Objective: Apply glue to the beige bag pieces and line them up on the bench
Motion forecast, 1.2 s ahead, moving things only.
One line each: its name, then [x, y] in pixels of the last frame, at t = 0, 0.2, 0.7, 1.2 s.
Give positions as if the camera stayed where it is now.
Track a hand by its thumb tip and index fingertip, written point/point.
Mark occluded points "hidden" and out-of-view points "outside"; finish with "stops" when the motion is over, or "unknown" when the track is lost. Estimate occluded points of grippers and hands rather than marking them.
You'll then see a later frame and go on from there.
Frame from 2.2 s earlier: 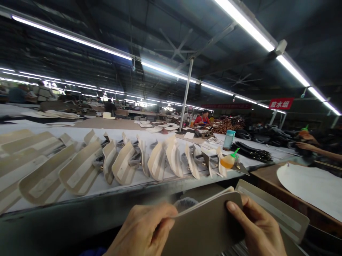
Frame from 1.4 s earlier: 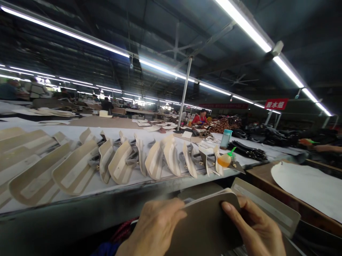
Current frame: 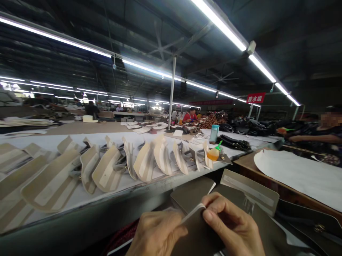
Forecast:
olive bag panel with beige lining: [199, 235] [199, 235] [195, 238] [192, 242]
left hand: [184, 221]/[182, 237] [184, 225]/[182, 242] [185, 218]/[184, 230] [188, 223]/[186, 239]
right hand: [204, 208]/[211, 223] [204, 208]/[210, 224] [197, 211]/[202, 224] [194, 219]/[191, 222]

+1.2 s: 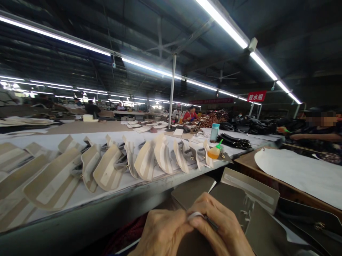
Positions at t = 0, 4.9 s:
left hand: [189, 221]/[187, 237] [23, 205]/[46, 196]

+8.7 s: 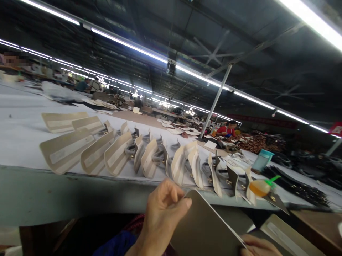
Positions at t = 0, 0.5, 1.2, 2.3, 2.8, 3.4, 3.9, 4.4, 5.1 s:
beige lining piece: hidden hidden hidden [224, 212] [244, 229] [247, 231] [242, 231] [247, 240] hidden
olive bag panel: [204, 231] [209, 251] outside [211, 240] outside outside outside outside outside
left hand: [188, 199]/[174, 205] [200, 208]/[209, 221] [202, 246]/[211, 252] [189, 211]/[194, 216] [197, 233]/[204, 243] [200, 237]/[206, 241] [216, 236]/[223, 251] [224, 246]/outside outside

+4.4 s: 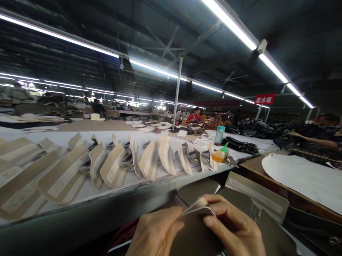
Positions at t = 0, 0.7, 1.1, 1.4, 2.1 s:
olive bag panel: [197, 235] [203, 239] [205, 245] [205, 246] [198, 249]
left hand: [179, 219]/[184, 231] [186, 226]/[191, 233] [192, 222]/[190, 241] [190, 225]/[191, 248] unknown
right hand: [204, 215]/[207, 221] [210, 213]/[214, 226] [206, 216]/[210, 229] [201, 213]/[208, 226] [201, 222]/[198, 232]

